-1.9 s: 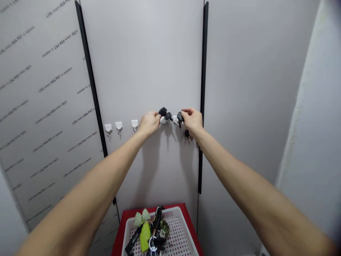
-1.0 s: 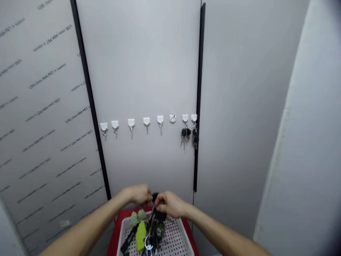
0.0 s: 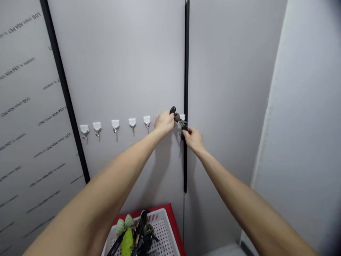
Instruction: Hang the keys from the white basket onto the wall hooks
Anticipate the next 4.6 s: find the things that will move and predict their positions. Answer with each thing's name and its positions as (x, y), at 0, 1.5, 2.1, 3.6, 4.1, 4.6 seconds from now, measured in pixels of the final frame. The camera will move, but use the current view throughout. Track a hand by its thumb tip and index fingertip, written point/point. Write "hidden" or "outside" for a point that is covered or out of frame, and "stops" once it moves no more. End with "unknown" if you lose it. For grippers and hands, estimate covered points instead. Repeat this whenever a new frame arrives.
keychain with lime-green tag and bow: (127, 240) (120, 233) (123, 242) stops
left hand: (172, 115)/(173, 119) (123, 255)/(130, 251) (125, 248)/(128, 255) unknown
right hand: (183, 130)/(183, 133) (150, 173)/(148, 170) (146, 230)/(145, 239) unknown

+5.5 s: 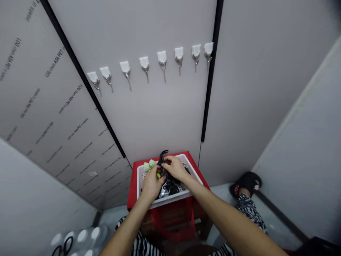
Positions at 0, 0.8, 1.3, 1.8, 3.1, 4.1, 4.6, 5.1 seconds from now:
black car key fob with leather strap: (161, 163) (153, 155) (107, 119) (110, 118) (103, 113) stops
keychain with lime-green tag and bow: (154, 170) (154, 170) (154, 170) (154, 170) (154, 176) (143, 154) (122, 143) (123, 128)
left hand: (164, 178)/(162, 169) (151, 159)/(150, 160) (108, 122)/(107, 121) (113, 131)/(113, 127) (149, 181)/(151, 171) (142, 146)/(143, 148) (111, 126)/(117, 129) (114, 112)/(116, 119)
right hand: (164, 164)/(161, 163) (139, 133)/(141, 130) (89, 94)/(90, 91) (106, 109)/(109, 110) (151, 170)/(151, 168) (132, 131)/(135, 133) (104, 94)/(108, 94) (105, 84)/(106, 84)

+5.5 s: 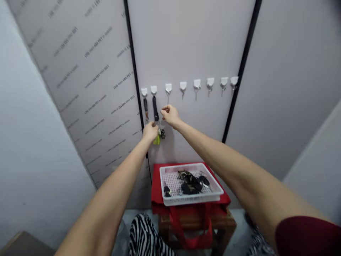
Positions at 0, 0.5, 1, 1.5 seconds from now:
left hand: (158, 128)/(158, 125) (184, 188)/(184, 180) (178, 186)/(182, 183) (178, 186)/(181, 182)
right hand: (161, 113)/(161, 113) (194, 186)/(191, 181) (188, 174)/(183, 173) (189, 177)/(188, 178)

